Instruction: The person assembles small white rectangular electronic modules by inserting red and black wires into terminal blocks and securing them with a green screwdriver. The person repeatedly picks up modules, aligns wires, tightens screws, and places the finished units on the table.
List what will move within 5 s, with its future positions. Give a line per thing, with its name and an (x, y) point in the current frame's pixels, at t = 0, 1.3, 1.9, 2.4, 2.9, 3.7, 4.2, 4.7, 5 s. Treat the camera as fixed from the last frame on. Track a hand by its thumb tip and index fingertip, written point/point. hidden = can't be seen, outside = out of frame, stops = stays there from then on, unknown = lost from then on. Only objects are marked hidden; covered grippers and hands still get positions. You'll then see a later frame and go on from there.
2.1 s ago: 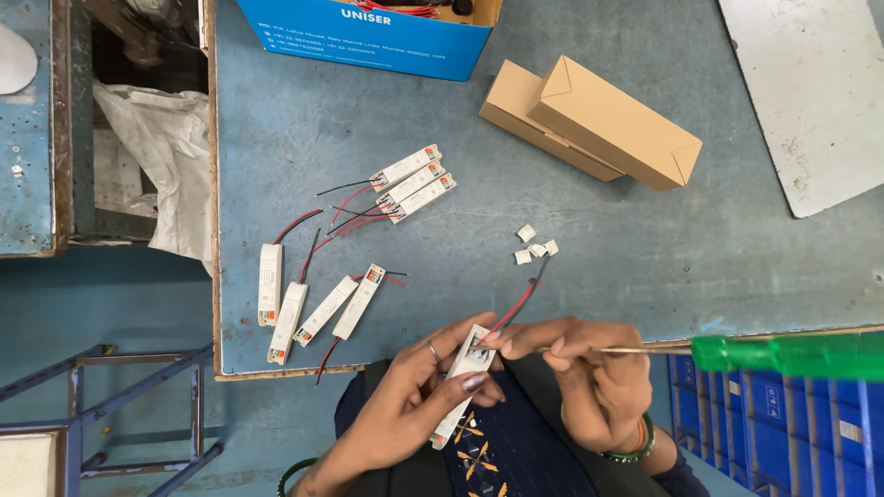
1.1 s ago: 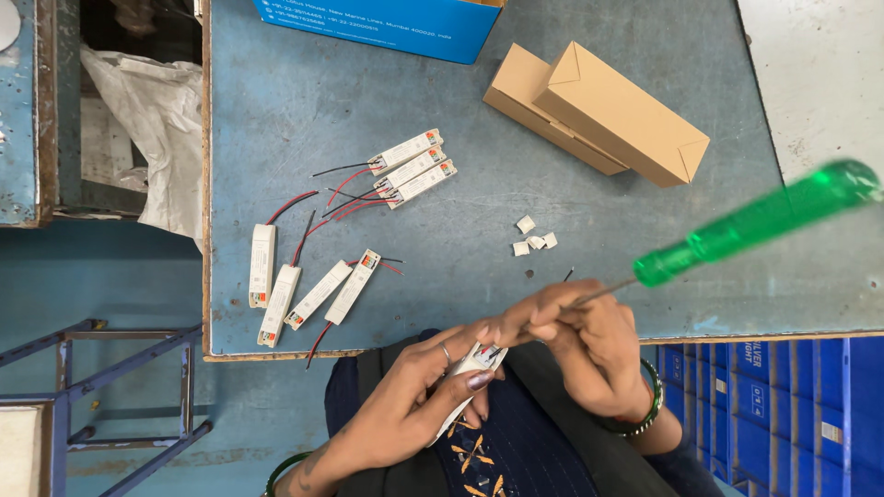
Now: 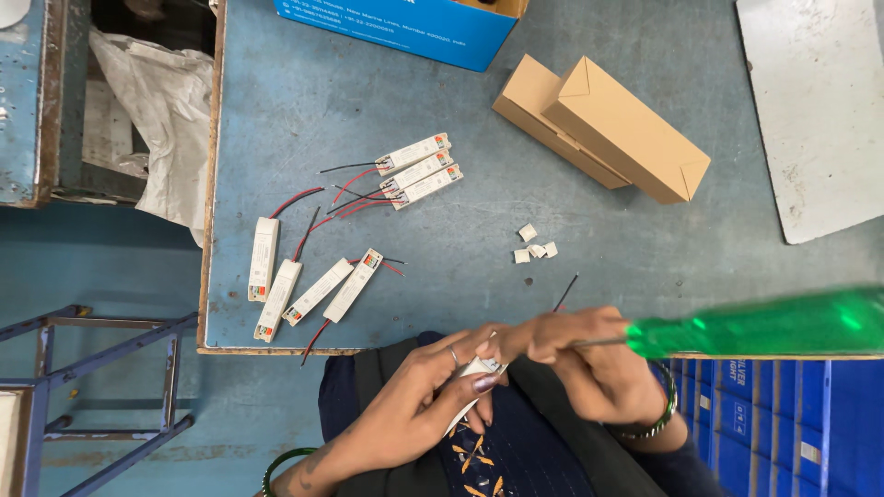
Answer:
green-handled screwdriver: (663, 338) (582, 299) (640, 299) (722, 272) (673, 280) stops
white module with red and black wires: (470, 385) (477, 394) (477, 384) (450, 337) (442, 274) (431, 252) (437, 255) (429, 247) (430, 246)
small white plastic end cap: (536, 251) (536, 251) (536, 251) (536, 251) (536, 251) (540, 260) (546, 264) (547, 266) (510, 267)
left hand: (487, 378)/(509, 340) (490, 395)/(495, 405) (491, 385)/(507, 368) (474, 357)/(480, 283) (451, 284)/(454, 256) (423, 264)/(440, 239) (423, 275)/(451, 249) (430, 267)/(446, 237) (442, 264)/(446, 241)
right hand: (546, 344)/(541, 347) (522, 348)/(518, 359) (556, 335)/(541, 345) (683, 273)/(687, 268) (572, 259)/(577, 242) (535, 268)/(546, 256) (543, 272)/(549, 254) (544, 276)/(554, 255) (511, 279)/(516, 260)

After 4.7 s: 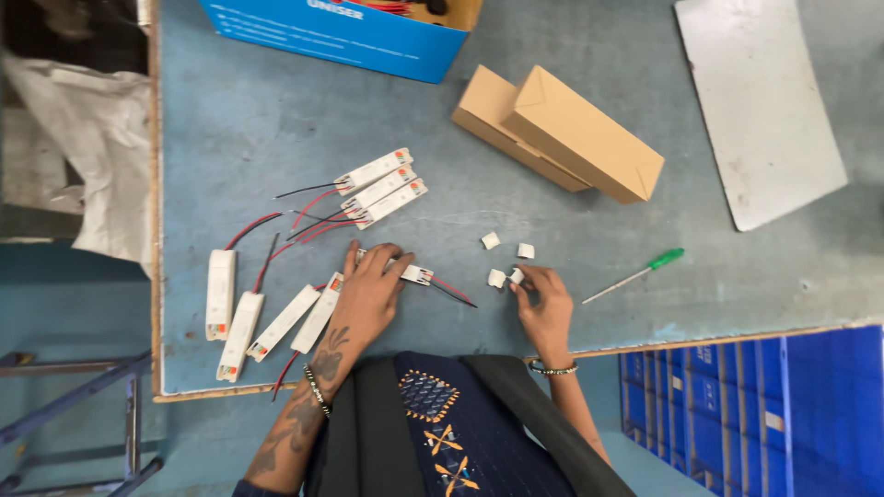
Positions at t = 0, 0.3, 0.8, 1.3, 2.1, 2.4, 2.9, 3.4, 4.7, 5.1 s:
white module with red and black wires: (395, 268) (396, 267) (397, 270) (391, 269) (391, 269) (389, 271) (386, 272) (386, 275) (367, 278) (380, 283)
small white plastic end cap: (515, 276) (478, 282) (421, 279) (409, 282) (392, 288) (390, 288) (388, 289) (398, 288) hidden hidden
left hand: (398, 288)/(411, 257) (410, 284)/(412, 261) (409, 283)/(412, 262) (405, 284)/(409, 265) (404, 284)/(409, 267) (402, 282)/(409, 268) (397, 284)/(407, 270) (397, 286)/(405, 272) (399, 299)/(407, 273) (412, 294)/(415, 277)
right hand: (513, 285)/(521, 264) (480, 294)/(484, 274) (429, 285)/(429, 267) (430, 285)/(427, 267) (423, 286)/(418, 270) (423, 283)/(417, 271) (415, 283)/(413, 274) (418, 287)/(414, 273) (411, 296)/(414, 276) (423, 291)/(428, 286)

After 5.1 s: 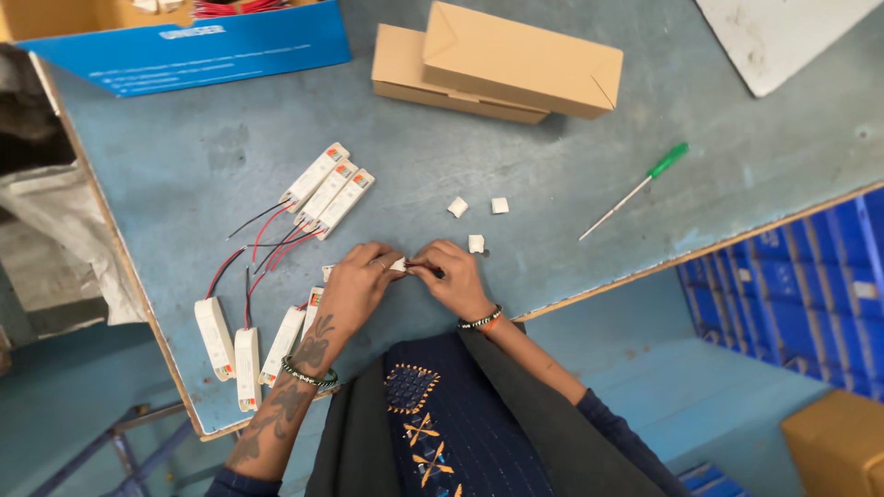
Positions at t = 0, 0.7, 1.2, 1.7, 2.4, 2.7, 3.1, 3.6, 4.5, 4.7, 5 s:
white module with red and black wires: (363, 269) (354, 264) (355, 256) (354, 257) (347, 265) (343, 264) (354, 263) (418, 266) (432, 300) (428, 291) (421, 272)
small white plastic end cap: hidden hidden hidden hidden hidden hidden (383, 264) (426, 265) (438, 299) (422, 289) (409, 265)
left hand: (399, 274)/(399, 257) (385, 268)/(391, 257) (389, 263)/(392, 248) (389, 268)/(391, 246) (373, 270)/(384, 252) (372, 269)/(375, 263) (378, 277)/(378, 249) (416, 286)/(414, 257) (435, 312)/(425, 282) (436, 301)/(410, 276) (429, 278)/(400, 264)
right hand: (412, 269)/(416, 263) (404, 268)/(402, 262) (402, 266)/(402, 263) (407, 264)/(405, 259) (406, 266)/(403, 263) (408, 269)/(403, 266) (407, 269)/(403, 264) (447, 272)/(498, 213) (434, 320)/(422, 261) (423, 332)/(448, 251) (433, 293)/(446, 251)

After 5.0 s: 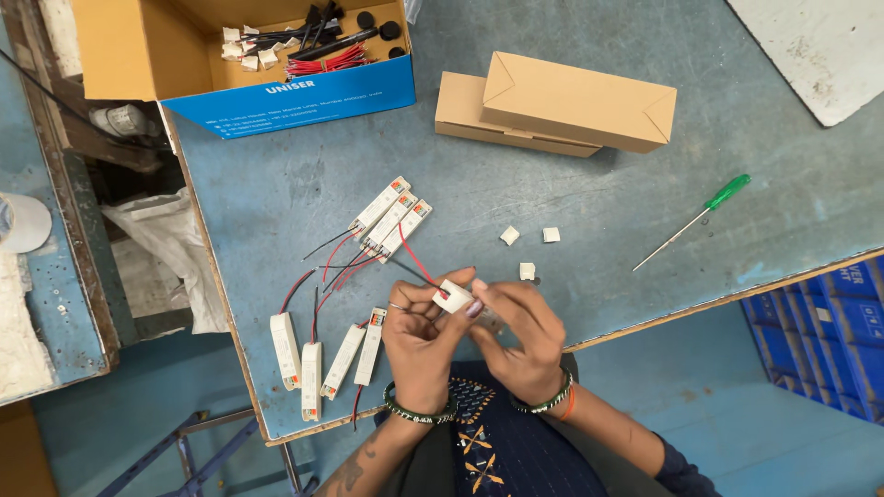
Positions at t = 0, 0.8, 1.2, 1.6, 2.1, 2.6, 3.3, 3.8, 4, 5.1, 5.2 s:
white module with red and black wires: (460, 301) (473, 392) (475, 385) (487, 394) (473, 390) (472, 369) (469, 366) (474, 366) (473, 361) (464, 351) (465, 350)
small white plastic end cap: (449, 295) (463, 360) (476, 377) (490, 390) (471, 361) (481, 355) (490, 362) (491, 358) (483, 354) (465, 345) (466, 344)
left hand: (468, 306)/(441, 295) (453, 355)/(460, 333) (492, 405)/(477, 352) (492, 408)/(487, 366) (480, 385)/(476, 328) (486, 389)/(475, 326) (478, 382)/(466, 334) (478, 383)/(469, 331) (475, 382)/(467, 326) (459, 360)/(470, 329) (461, 361)/(475, 331)
right hand: (473, 319)/(479, 280) (473, 363)/(475, 352) (482, 395)/(450, 338) (495, 395)/(469, 355) (490, 372)/(473, 352) (493, 374)/(484, 347) (501, 380)/(502, 354) (502, 371)/(498, 358) (494, 367)/(490, 360) (471, 367)/(453, 318) (470, 368)/(454, 317)

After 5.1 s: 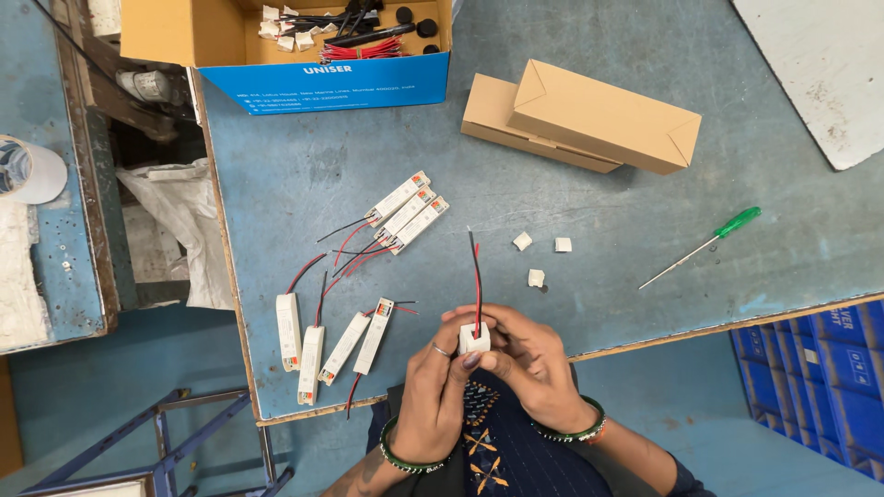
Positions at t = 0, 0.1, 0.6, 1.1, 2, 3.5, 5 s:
white module with red and black wires: (474, 341) (475, 340) (470, 325) (465, 334) (477, 357) (327, 287) (323, 278)
white module with red and black wires: (418, 224) (418, 224) (418, 224) (418, 224) (418, 224) (418, 224) (452, 242)
left hand: (469, 349)/(481, 321) (471, 350)/(485, 323) (461, 329)/(472, 287) (482, 347)/(469, 292) (477, 360)/(485, 335) (316, 252)/(332, 251) (448, 263)/(446, 235)
right hand: (481, 357)/(464, 309) (480, 357)/(466, 308) (480, 343)/(486, 311) (485, 347)/(476, 325) (490, 357)/(464, 319) (585, 228)/(581, 219) (536, 286)/(528, 266)

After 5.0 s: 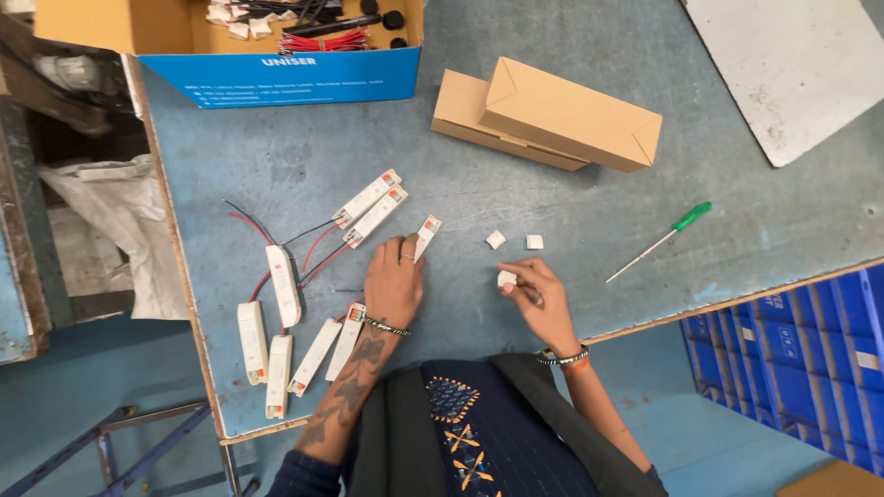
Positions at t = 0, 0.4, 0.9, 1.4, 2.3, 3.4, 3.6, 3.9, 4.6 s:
white module with red and black wires: (420, 243) (433, 271) (438, 268) (438, 268) (443, 290) (463, 307) (457, 308) (456, 311) (464, 332)
small white plastic end cap: (507, 279) (496, 276) (466, 295) (447, 290) hidden hidden hidden hidden hidden
left hand: (417, 264)/(414, 236) (430, 287)/(443, 258) (461, 307)/(462, 286) (439, 314)/(433, 301) (408, 278)/(417, 267) (416, 326)/(425, 298) (411, 328)/(420, 297) (411, 335)/(419, 302) (429, 352)/(436, 330)
right hand: (505, 285)/(498, 265) (501, 283)/(492, 266) (479, 294)/(474, 283) (451, 299)/(446, 276) (437, 305)/(436, 288) (435, 332)/(440, 317) (440, 332)/(441, 315) (434, 336)/(437, 324) (443, 378)/(425, 316)

